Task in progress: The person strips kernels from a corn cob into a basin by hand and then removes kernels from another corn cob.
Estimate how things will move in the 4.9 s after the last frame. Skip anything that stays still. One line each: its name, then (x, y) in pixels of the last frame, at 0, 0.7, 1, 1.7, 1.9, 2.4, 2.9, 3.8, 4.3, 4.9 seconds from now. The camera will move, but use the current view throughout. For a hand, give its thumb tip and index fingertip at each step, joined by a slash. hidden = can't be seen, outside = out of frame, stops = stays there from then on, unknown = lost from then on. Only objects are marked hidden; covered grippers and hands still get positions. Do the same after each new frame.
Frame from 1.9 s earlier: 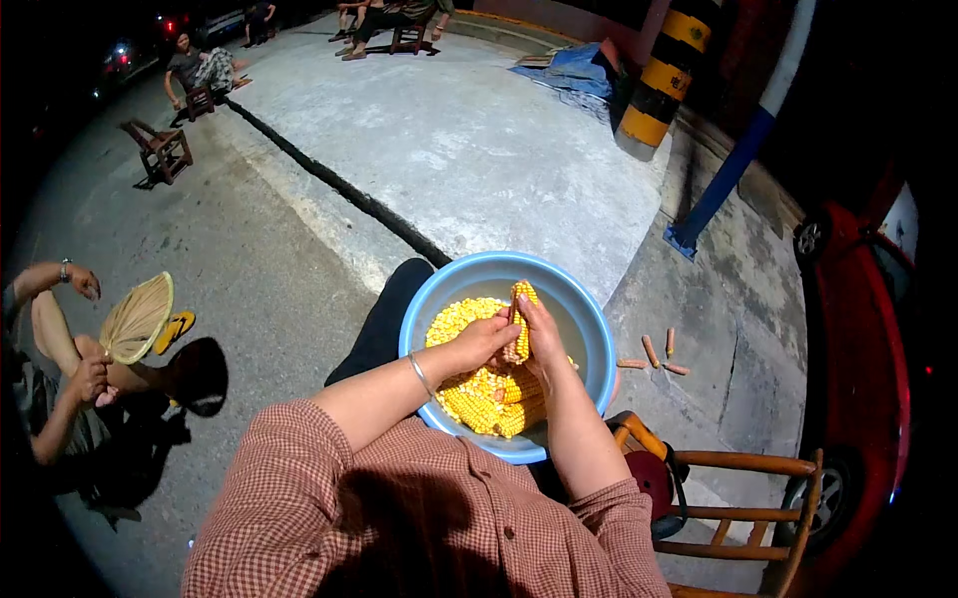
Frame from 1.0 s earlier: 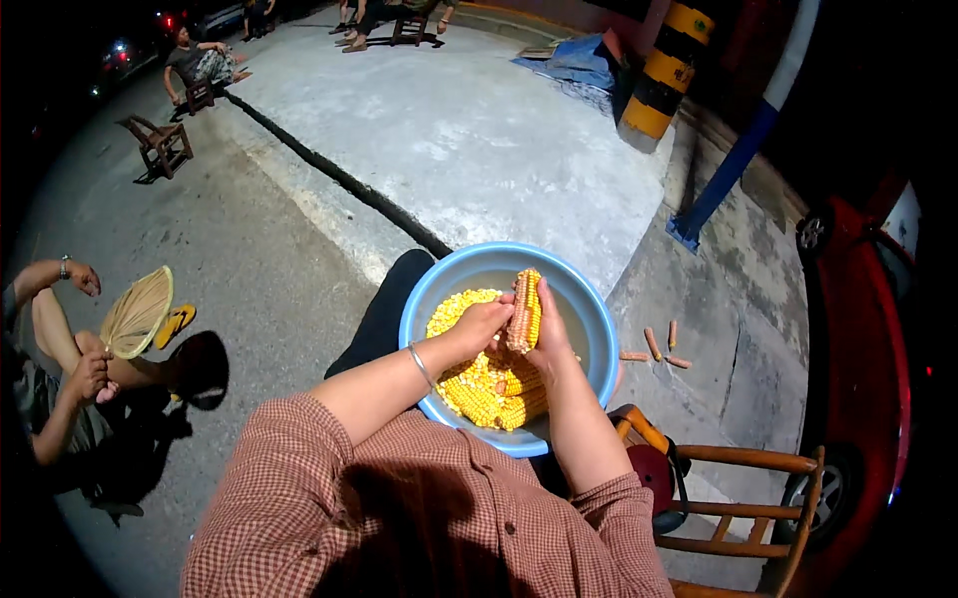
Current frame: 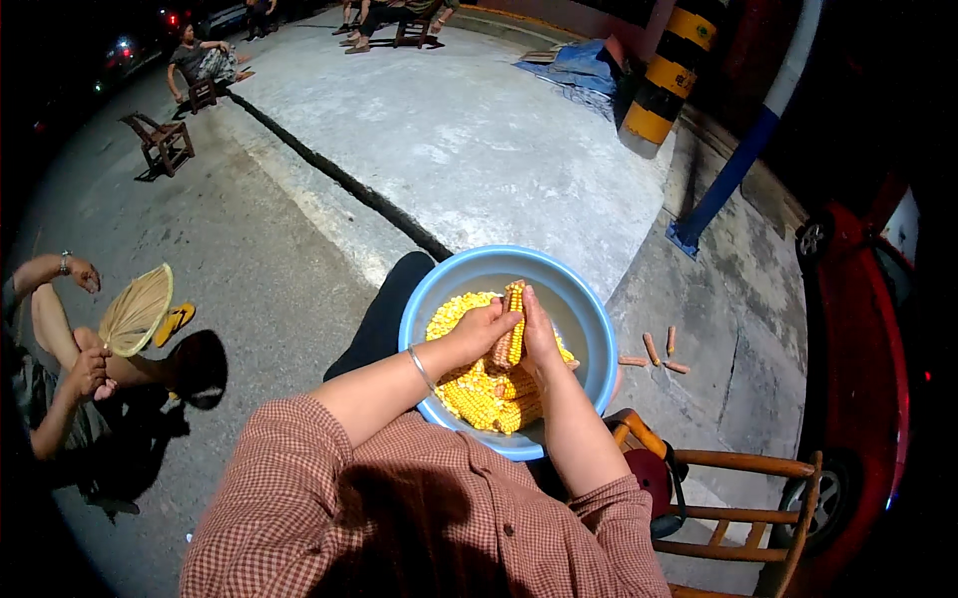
partly shelled yellow corn cob: (510, 323) (500, 300) (504, 303) (500, 309) stops
left hand: (517, 316)/(520, 322) (503, 292)/(505, 294) (506, 295)/(504, 298) (502, 289)/(507, 294) (502, 291)/(509, 298) (500, 285)/(511, 291) (496, 282)/(508, 288) (497, 282)/(509, 292) (495, 283)/(506, 290) (491, 289)/(507, 295)
right hand: (530, 289)/(507, 291) (510, 300)/(506, 293) (493, 323)/(500, 293) (484, 328)/(486, 306) (485, 327)/(488, 304) (488, 323)/(487, 304) (487, 325)/(486, 306) (487, 328)/(488, 308) (489, 331)/(489, 312) (503, 314)/(490, 309)

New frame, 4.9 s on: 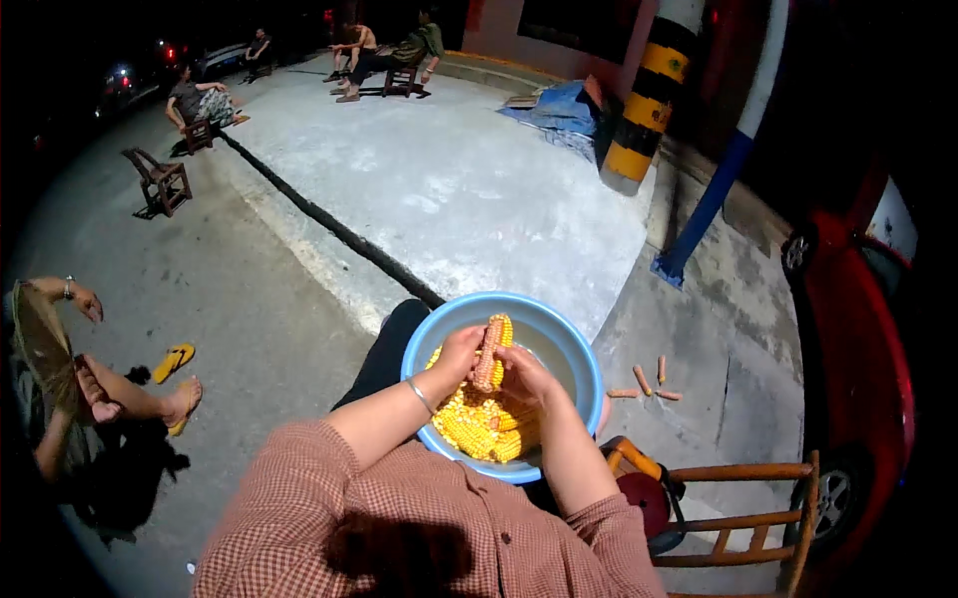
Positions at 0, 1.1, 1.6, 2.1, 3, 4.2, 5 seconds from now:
partly shelled yellow corn cob: (493, 353) (516, 337) (520, 333) (524, 337) (523, 337) (522, 342) (520, 344)
left hand: (483, 329)/(497, 334) (487, 327)/(493, 337) (512, 363)/(508, 358) (509, 359)/(509, 361) (503, 348)/(508, 353) (513, 358)/(514, 365) (506, 353)/(506, 361)
right hand: (495, 352)/(482, 348) (530, 326)/(506, 331) (534, 324)/(513, 327) stops

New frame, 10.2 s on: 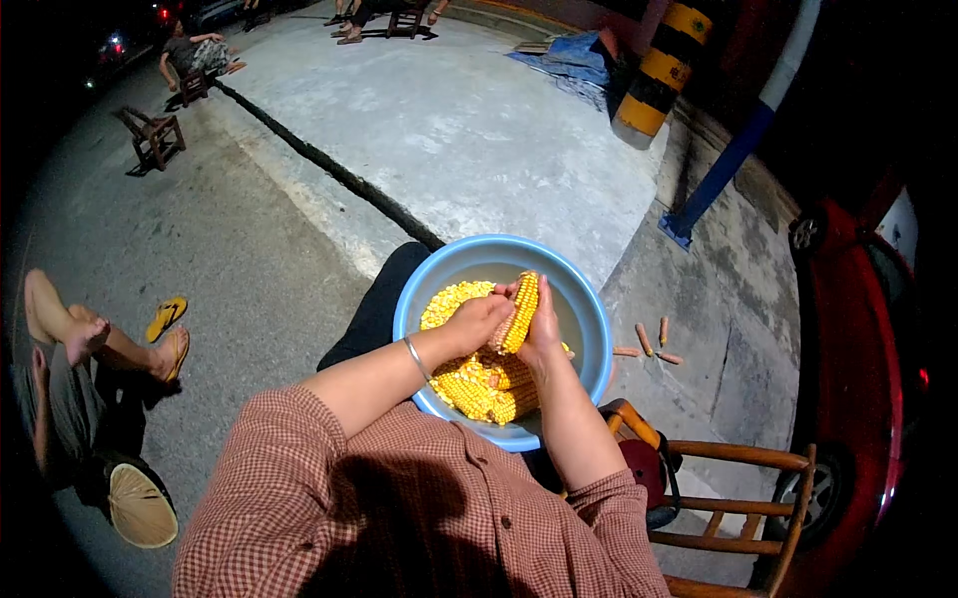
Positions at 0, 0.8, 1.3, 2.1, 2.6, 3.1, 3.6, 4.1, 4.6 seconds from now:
left hand: (510, 306)/(515, 314) (507, 293)/(517, 305) (508, 293)/(518, 302) (510, 293)/(518, 304) (505, 288)/(516, 302) stops
right hand: (547, 276)/(513, 287) (544, 276)/(509, 284) (542, 275)/(504, 286) (531, 276)/(491, 291) (528, 278)/(490, 291) (524, 280)/(491, 289) (527, 279)/(493, 287) (521, 283)/(496, 285) (520, 285)/(495, 287)

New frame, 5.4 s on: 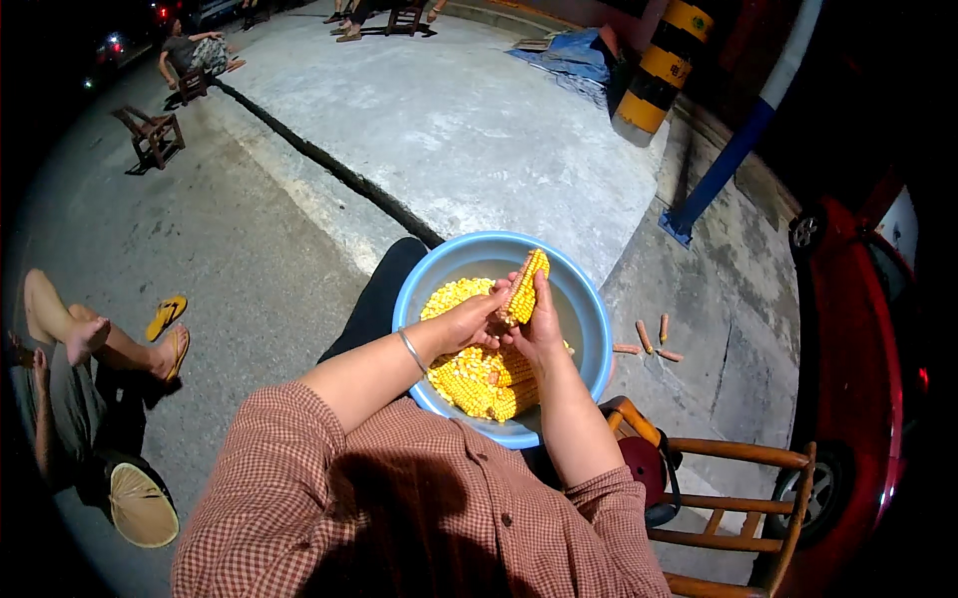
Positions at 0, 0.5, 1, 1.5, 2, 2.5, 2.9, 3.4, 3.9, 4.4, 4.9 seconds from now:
left hand: (506, 288)/(524, 308) (515, 312)/(512, 327) (509, 294)/(517, 316) (508, 295)/(519, 308) (506, 293)/(516, 307) (506, 293)/(513, 314) (511, 299)/(517, 307) (500, 289)/(508, 306) (516, 306)/(517, 315) (506, 292)/(516, 308) (506, 292)/(518, 312)

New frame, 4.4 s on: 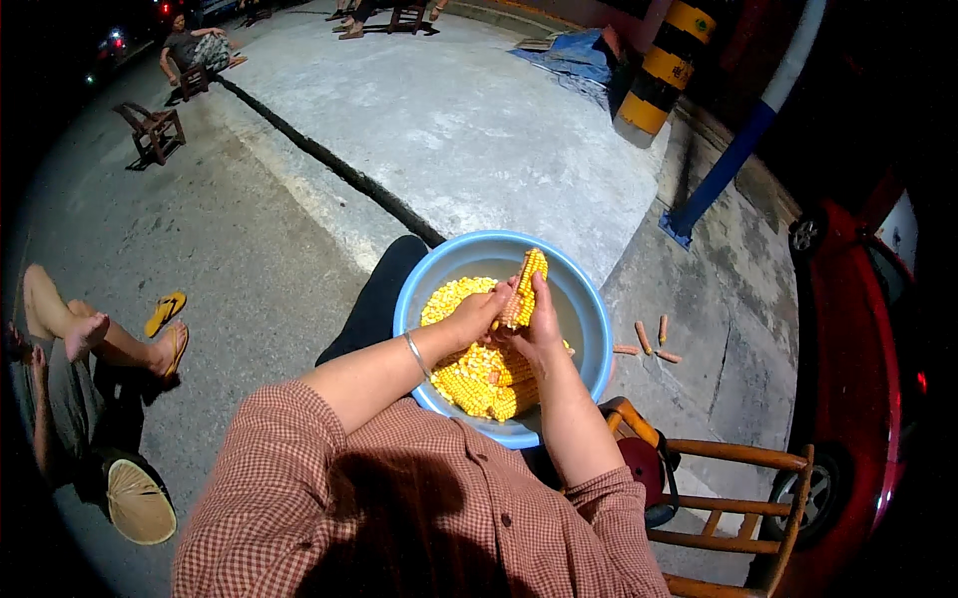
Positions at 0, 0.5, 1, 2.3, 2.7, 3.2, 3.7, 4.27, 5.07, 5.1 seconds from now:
left hand: (508, 292)/(517, 308) (508, 292)/(520, 312) (521, 320)/(516, 320) (502, 294)/(507, 297) (507, 293)/(508, 301) (499, 286)/(510, 295) (512, 296)/(509, 298) stops
right hand: (542, 275)/(514, 284) (552, 274)/(523, 281) (543, 274)/(517, 282) (537, 274)/(501, 286) (536, 274)/(500, 280) (540, 271)/(502, 271) (532, 277)/(501, 277) (544, 273)/(502, 276) (530, 276)/(493, 281) (531, 276)/(493, 281)

